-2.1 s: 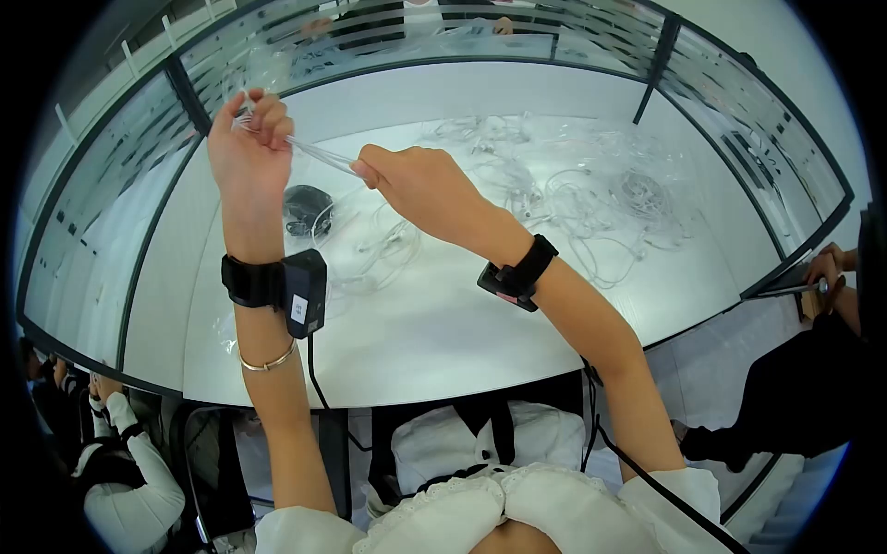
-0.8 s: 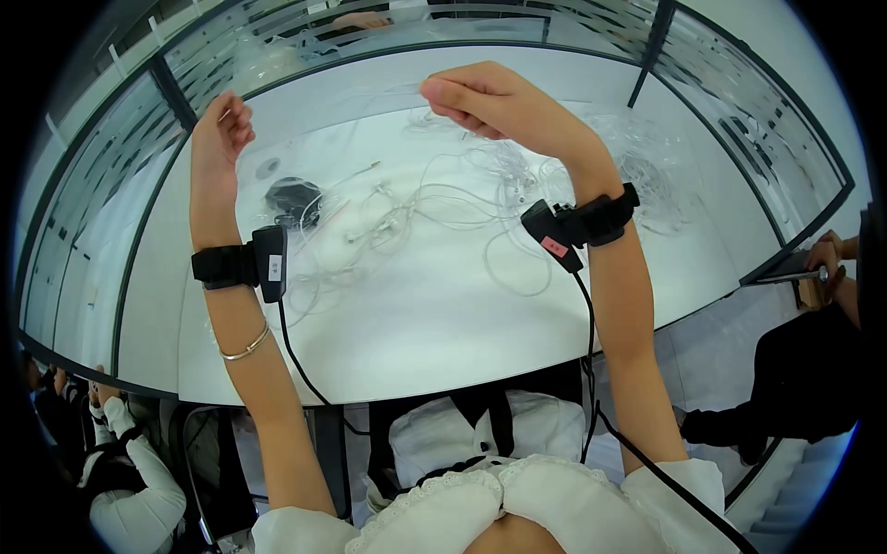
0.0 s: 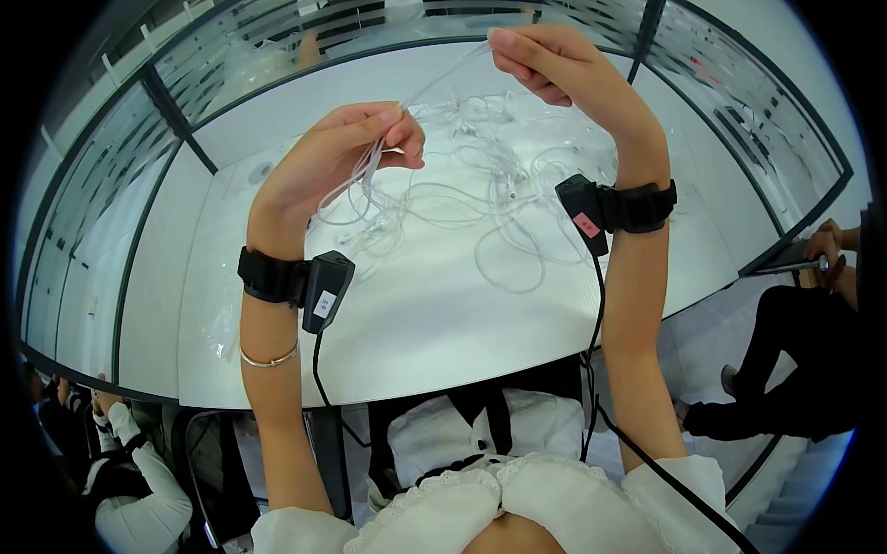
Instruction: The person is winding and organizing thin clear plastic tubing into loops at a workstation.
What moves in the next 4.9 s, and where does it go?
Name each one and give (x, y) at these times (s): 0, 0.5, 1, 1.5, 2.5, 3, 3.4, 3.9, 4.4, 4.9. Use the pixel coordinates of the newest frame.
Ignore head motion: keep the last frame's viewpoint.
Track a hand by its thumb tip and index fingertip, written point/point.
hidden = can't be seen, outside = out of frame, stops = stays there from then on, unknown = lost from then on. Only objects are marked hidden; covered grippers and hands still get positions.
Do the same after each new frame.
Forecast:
white earphone cable: (388, 127) (430, 82) (427, 70) (465, 55) (363, 38) (355, 53) (356, 48) (346, 60) (352, 71) (431, 120)
left hand: (398, 101)/(398, 140) (390, 137)/(407, 139) (377, 115)/(373, 128) (392, 91)/(374, 134) (380, 73)/(375, 115) (360, 64)/(369, 113) (352, 57)/(382, 109) (348, 61)/(366, 110) (340, 65)/(331, 121) (439, 122)/(445, 160)
right hand: (493, 37)/(532, 78) (496, 33)/(527, 76) (499, 28)/(520, 67) (555, 7)/(565, 52) (386, 47)/(397, 77) (385, 83)/(395, 95) (392, 72)/(408, 87) (376, 91)/(387, 101) (386, 71)/(394, 95) (394, 61)/(405, 79)

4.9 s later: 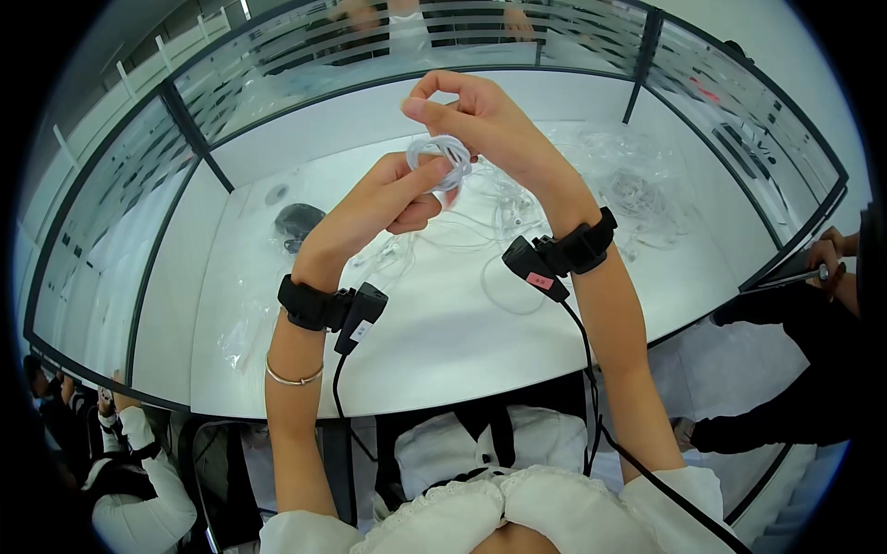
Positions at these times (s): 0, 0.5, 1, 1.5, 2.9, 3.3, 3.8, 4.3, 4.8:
white earphone cable: (441, 159) (451, 158) (384, 120) (378, 115) (388, 131) (375, 136) (388, 125) (381, 125) (414, 107)
left hand: (447, 161)/(453, 194) (458, 155)/(469, 180) (397, 120)/(404, 135) (397, 120)/(414, 130) (374, 107)/(382, 117) (356, 110)/(388, 131) (377, 121)/(400, 130) (371, 132)/(386, 139) (419, 139)/(416, 140)
right hand: (408, 106)/(418, 120) (419, 110)/(433, 114) (415, 119)/(409, 118) (398, 123)/(395, 108) (408, 138)/(411, 127) (399, 135)/(402, 123) (402, 120)/(407, 111) (398, 119)/(403, 109) (420, 93)/(421, 95)

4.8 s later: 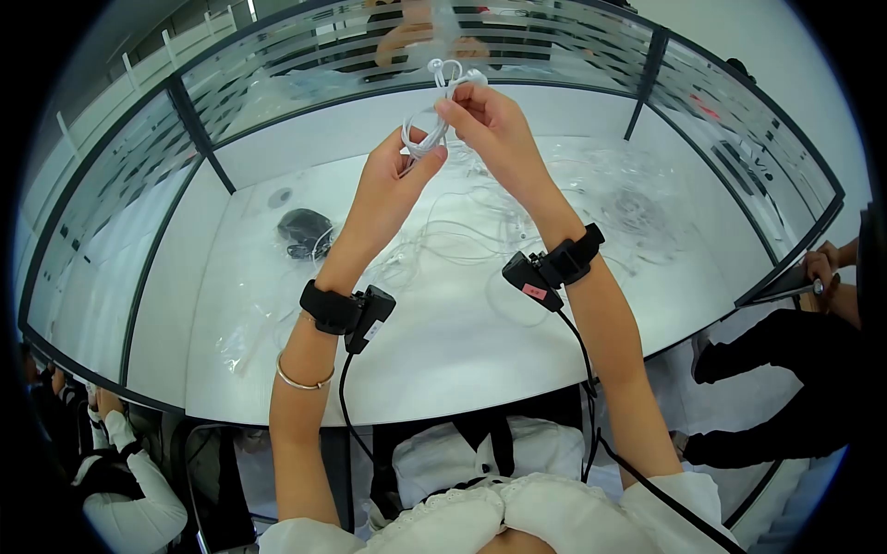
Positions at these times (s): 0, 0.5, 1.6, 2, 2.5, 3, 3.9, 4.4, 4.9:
white earphone cable: (435, 118) (465, 108) (473, 136) (430, 168) (428, 175) (446, 174) (463, 160) (440, 146) (448, 142)
left hand: (439, 150)/(434, 151) (445, 154)/(450, 171) (476, 181)/(477, 171) (411, 145)/(425, 136) (453, 157)/(460, 174) (457, 177)/(457, 195) (448, 155)/(454, 189) (428, 148)/(417, 179) (426, 151)/(404, 176)
right hand: (442, 105)/(442, 106) (471, 83)/(472, 95) (472, 100)/(472, 109) (450, 169)/(427, 153) (442, 148)/(438, 137) (445, 174)/(445, 161) (458, 165)/(442, 146) (456, 136)/(456, 163) (471, 124)/(500, 152)

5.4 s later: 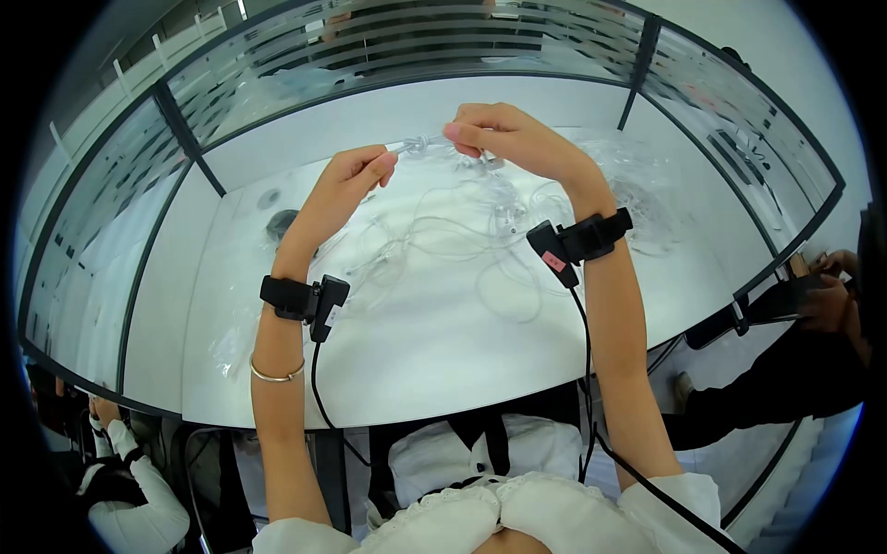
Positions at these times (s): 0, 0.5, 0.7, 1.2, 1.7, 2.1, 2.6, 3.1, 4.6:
white earphone cable: (419, 144) (398, 173) (385, 165) (413, 169) (386, 166) hidden hidden hidden hidden
tangled white earphone cable: (502, 222) (502, 222) (502, 222) (502, 222) (502, 222) (502, 222) (502, 222) (511, 231) (512, 201)
left hand: (392, 154)/(377, 183) (391, 133)/(422, 147) (370, 126)/(404, 131) (426, 163)/(443, 176) (395, 168)/(404, 184) (393, 179)/(363, 148) (395, 220)/(385, 192) (403, 253)/(399, 246) (382, 193)/(381, 197)
right hand: (449, 126)/(479, 152) (396, 173)/(412, 176) (397, 170)/(407, 165) (414, 129)/(419, 127) (479, 89)/(471, 95) (529, 176)/(520, 178) (495, 252)/(486, 242) (498, 219)/(495, 214) (520, 124)/(519, 132)

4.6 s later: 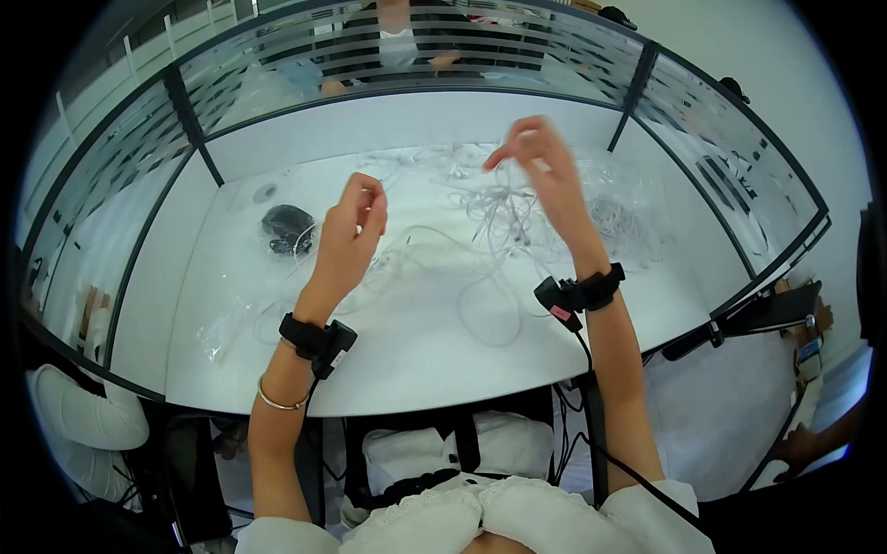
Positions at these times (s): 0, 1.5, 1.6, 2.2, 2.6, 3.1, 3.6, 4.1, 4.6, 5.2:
tangled white earphone cable: (499, 215) (426, 234) (424, 234) (415, 235) (408, 238) (417, 238) (427, 243) (426, 252) (453, 245) (456, 263)
left hand: (382, 199)/(381, 202) (425, 238)/(421, 220) (427, 238)/(423, 221) (383, 212)/(380, 207) (367, 196)/(368, 197) (375, 202)/(379, 197) (403, 224)/(405, 210) (367, 196)/(367, 197) (409, 223)/(413, 248) (445, 271)/(442, 234)
right hand: (512, 146)/(511, 153) (437, 234)/(431, 229) (434, 241)/(427, 233) (479, 202)/(486, 218) (517, 164)/(514, 185) (459, 218)/(446, 204) (441, 221)/(442, 216) (448, 230)/(448, 235) (468, 194)/(457, 219) (447, 210)/(451, 247)

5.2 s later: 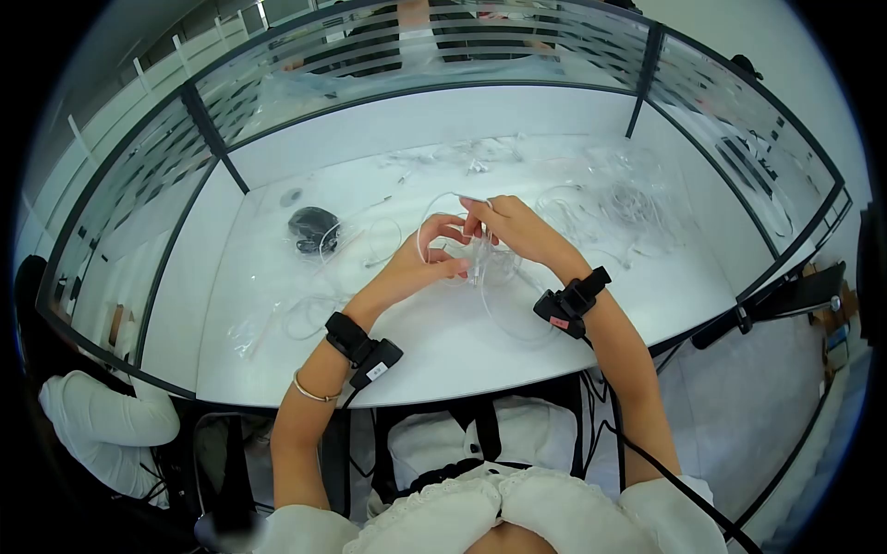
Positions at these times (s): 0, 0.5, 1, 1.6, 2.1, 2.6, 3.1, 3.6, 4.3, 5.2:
tangled white earphone cable: (478, 252) (465, 244) (451, 246) (456, 250) (465, 253) (456, 247) (459, 243) (442, 222) (412, 232) (453, 242)
left hand: (469, 261)/(464, 226) (440, 238)/(441, 227) (426, 221)/(428, 221) (419, 222)/(422, 223) (424, 241)/(430, 244) (438, 239)/(432, 228) (444, 247)/(444, 227) (407, 210)/(406, 207) (363, 200)/(371, 189) (431, 223)/(428, 188)
right hand: (468, 202)/(474, 238) (460, 221)/(462, 219) (465, 218)/(458, 223) (470, 231)/(464, 225) (473, 220)/(471, 214) (469, 219)/(468, 219) (469, 217)/(469, 213) (509, 159)/(524, 180) (623, 134)/(615, 147) (450, 222)/(449, 208)

